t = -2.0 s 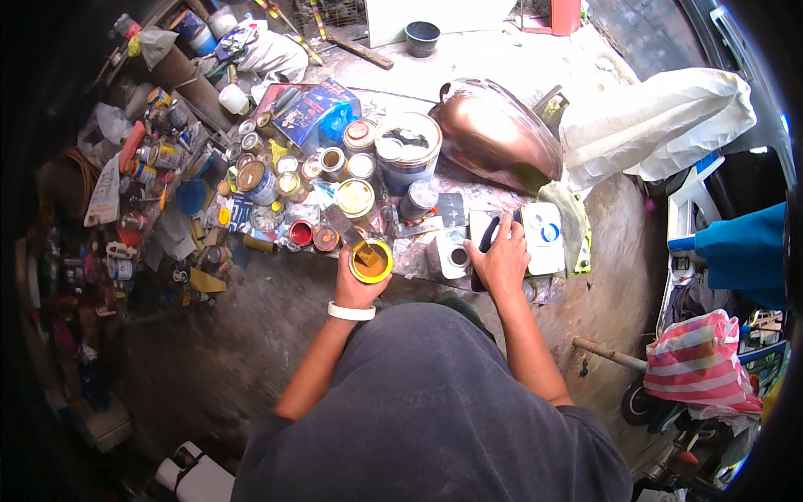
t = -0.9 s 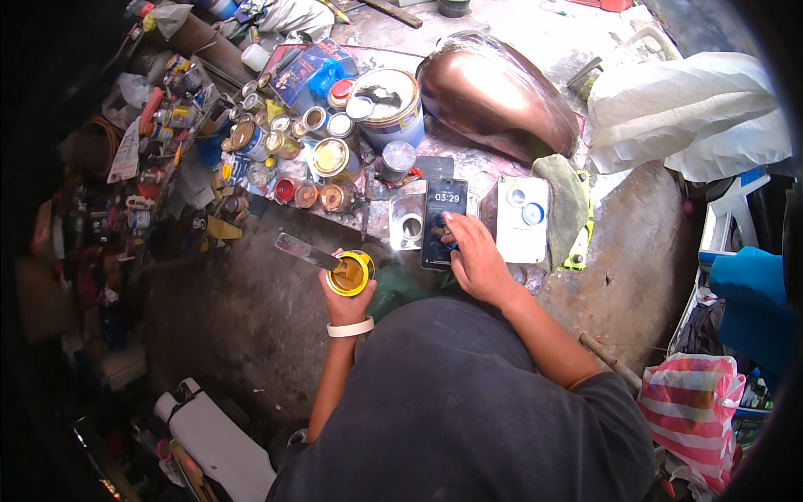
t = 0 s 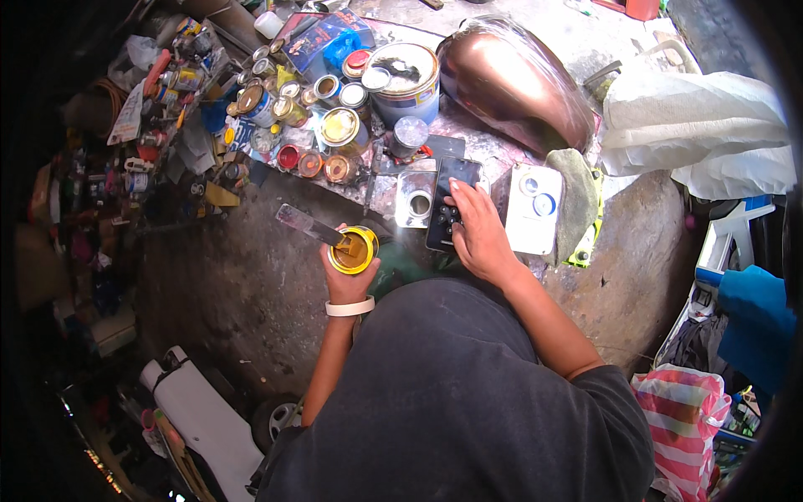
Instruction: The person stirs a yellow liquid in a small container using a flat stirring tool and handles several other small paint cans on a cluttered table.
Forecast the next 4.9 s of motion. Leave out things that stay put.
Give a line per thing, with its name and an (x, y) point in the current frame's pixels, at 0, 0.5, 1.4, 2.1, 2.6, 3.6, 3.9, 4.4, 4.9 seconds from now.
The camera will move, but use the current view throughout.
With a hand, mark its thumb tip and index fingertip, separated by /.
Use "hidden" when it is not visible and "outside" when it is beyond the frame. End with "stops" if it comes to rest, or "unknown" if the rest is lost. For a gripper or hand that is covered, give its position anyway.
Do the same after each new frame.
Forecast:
small yellow-rimmed paint can: (353, 250) (354, 251) (355, 250) (354, 251) (354, 249) (359, 237) (377, 265) (435, 300) (454, 301)
flat metal stirring tool: (315, 228) (317, 228) (319, 227) (317, 228) (318, 226) (322, 211) (359, 229) (460, 291) (496, 268)
left hand: (379, 262)/(335, 232) (380, 262)/(338, 230) (382, 263)/(340, 230) (381, 262)/(338, 232) (381, 261)/(339, 230) (386, 251)/(347, 214) (392, 284)/(376, 235) (438, 317)/(442, 272) (453, 319)/(460, 274)
right hand: (460, 227)/(453, 187) (459, 238)/(447, 199) (479, 235)/(470, 197) (465, 226)/(455, 187) (491, 210)/(495, 168) (497, 214)/(506, 180) (466, 233)/(462, 209) (462, 297)/(465, 288) (514, 257)/(510, 254)

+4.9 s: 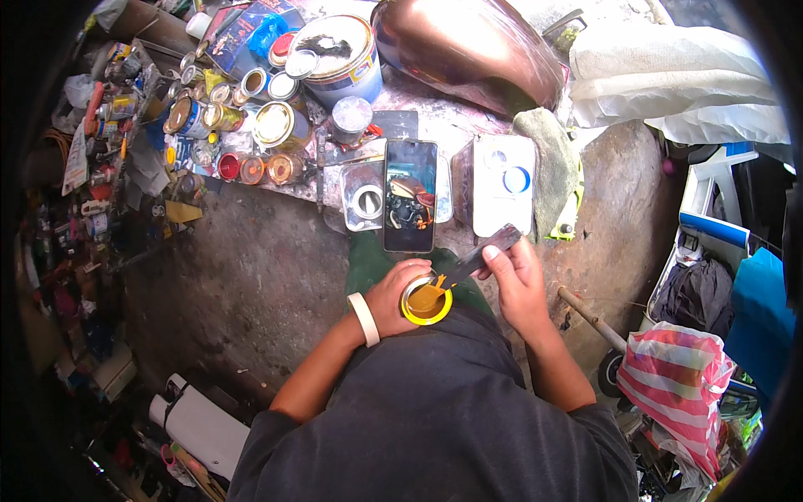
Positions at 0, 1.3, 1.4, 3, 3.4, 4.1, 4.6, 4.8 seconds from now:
small yellow-rimmed paint can: (427, 300) hidden hidden (396, 297) (324, 297) (209, 324) (187, 318) (176, 303)
flat metal stirring tool: (467, 265) (477, 267) (478, 267) (433, 266) (300, 254) (172, 298) (148, 340) (139, 328)
right hand: (487, 251)/(482, 246) (515, 241)/(506, 231) (515, 242)/(506, 231) (464, 236)/(454, 226) (290, 205)/(292, 206) (149, 266)/(156, 267) (153, 342)/(146, 337) (144, 331)/(138, 326)

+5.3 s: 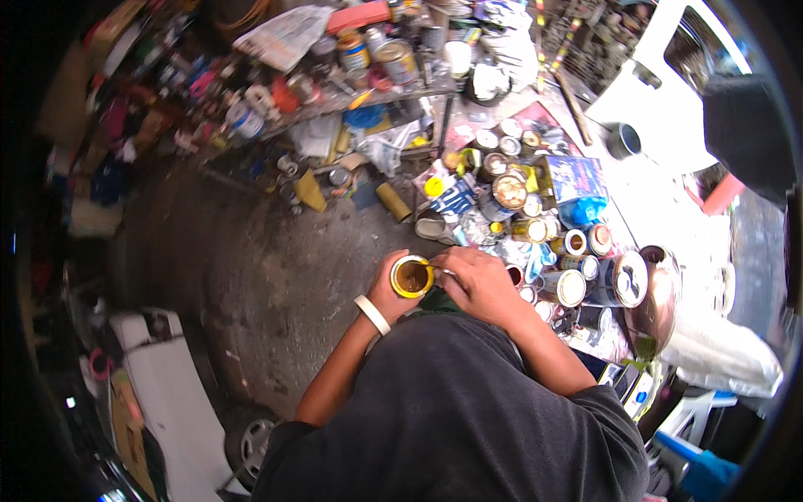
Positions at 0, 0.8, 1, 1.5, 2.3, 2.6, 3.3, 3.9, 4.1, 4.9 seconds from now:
small yellow-rimmed paint can: (412, 276) (611, 281) (630, 305) (626, 320) (611, 301) (530, 255) (473, 223) stops
flat metal stirring tool: (437, 269) (642, 304) (650, 335) (642, 352) (636, 325) (562, 250) (479, 206) (478, 212) stops
left hand: (423, 292)/(405, 252) (577, 292)/(601, 260) (597, 315)/(621, 292) (591, 329)/(617, 307) (578, 320)/(606, 292) (508, 284)/(527, 246) (479, 249)/(466, 219) (457, 256)/(449, 215) (434, 272)/(430, 240) (395, 268)/(381, 264)
right hand: (443, 283)/(439, 270) (628, 317)/(628, 314) (640, 358)/(639, 355) (630, 378)/(628, 375) (632, 348)/(631, 345) (560, 265)/(557, 262) (510, 289)/(517, 281) (492, 316)/(491, 315) (490, 319)/(488, 321) (572, 248)/(580, 245)

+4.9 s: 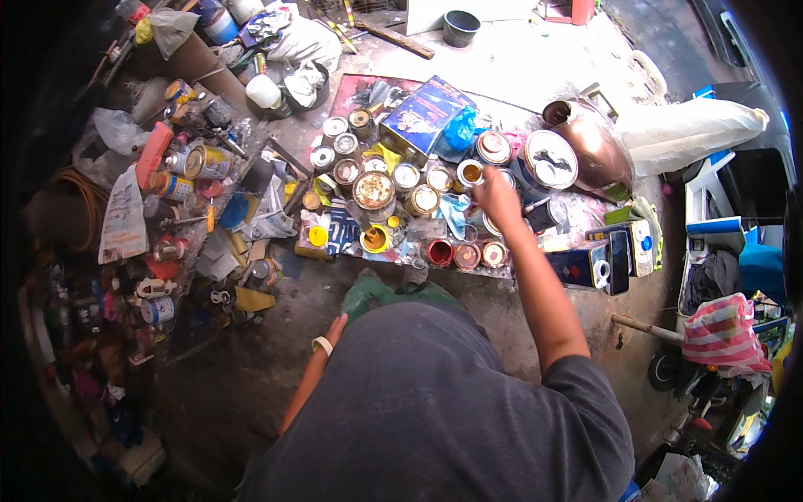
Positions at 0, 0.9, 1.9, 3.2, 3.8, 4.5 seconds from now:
small reddish can lid: (494, 142) (490, 138) (458, 255) (468, 254) stops
left hand: (352, 316)/(342, 316) (346, 357)/(340, 354) (329, 347)/(328, 343) (428, 253)/(426, 241) (421, 254)/(422, 244) (436, 260)/(431, 238)
right hand: (475, 185)/(482, 175) (482, 142)/(492, 132) (436, 266)/(444, 254) (439, 260)/(429, 266) (436, 261)/(430, 262) (449, 268)/(437, 275)

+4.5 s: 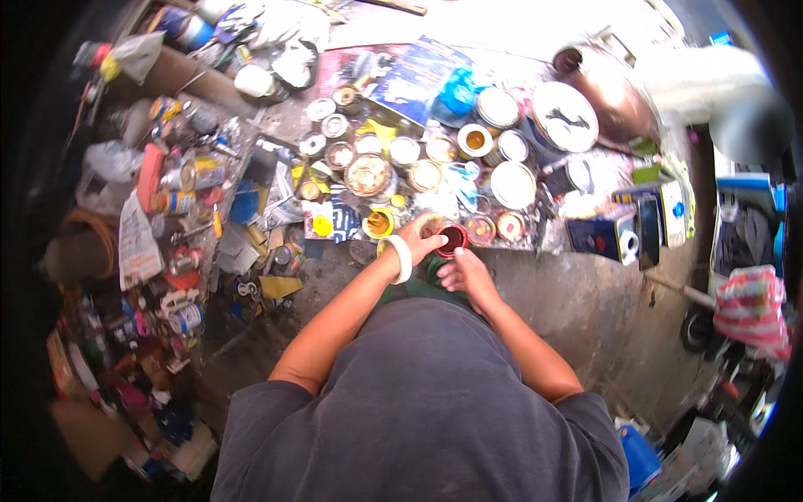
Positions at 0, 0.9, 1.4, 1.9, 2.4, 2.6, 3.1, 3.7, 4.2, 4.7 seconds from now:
open red paint can: (450, 240) (345, 381) (348, 408) (300, 410) (198, 397) (172, 370) (174, 350) (169, 354) stops
small copper-brown paint can: (481, 231) (501, 215) (401, 286) (277, 328) (190, 361) (191, 356) (204, 379) (178, 382) (176, 391) (168, 370)
small reddish can lid: (481, 230) hidden hidden hidden hidden hidden hidden hidden hidden (171, 365)
left hand: (444, 240)/(439, 215) (344, 376)/(357, 374) (352, 402)/(365, 398) (308, 406)/(318, 401) (208, 396)/(215, 391) (182, 364)/(188, 362) (187, 339)/(190, 332) (180, 342)/(189, 336) (185, 393)/(180, 376) (167, 374)/(167, 363)
right hand: (459, 248)/(448, 255) (485, 244)/(486, 203) (399, 305)/(395, 274) (277, 333)/(262, 307) (195, 361)/(177, 342) (196, 358)/(179, 337) (206, 385)/(198, 369) (186, 388)/(170, 375) (178, 399)/(159, 386) (173, 400)/(163, 385)

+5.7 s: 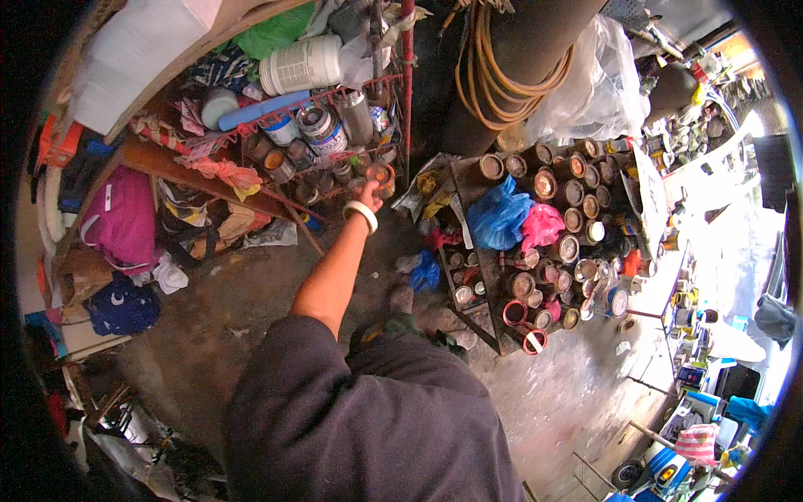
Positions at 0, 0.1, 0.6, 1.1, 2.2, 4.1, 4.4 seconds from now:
small copper-brown paint can: (380, 179) (379, 205) (374, 224) (369, 172) hidden hidden hidden
small reddish can lid: (380, 176) (380, 201) (373, 220) (368, 169) hidden hidden hidden
ribbed silver tin can: (566, 248) (566, 248) (566, 248) (566, 248) (566, 248) (602, 270) (629, 353)
left hand: (373, 180)/(371, 183) (375, 204)/(371, 210) (368, 225)/(368, 229) (364, 170)/(364, 178) (394, 325)/(379, 305) (593, 255)/(583, 235) (626, 343)/(624, 322)
right hand: (466, 386)/(477, 384) (464, 381)/(475, 380) (435, 385)/(453, 384) (437, 392)/(453, 389) (441, 398)/(445, 399) (532, 421)/(529, 420) (542, 412)/(541, 411)

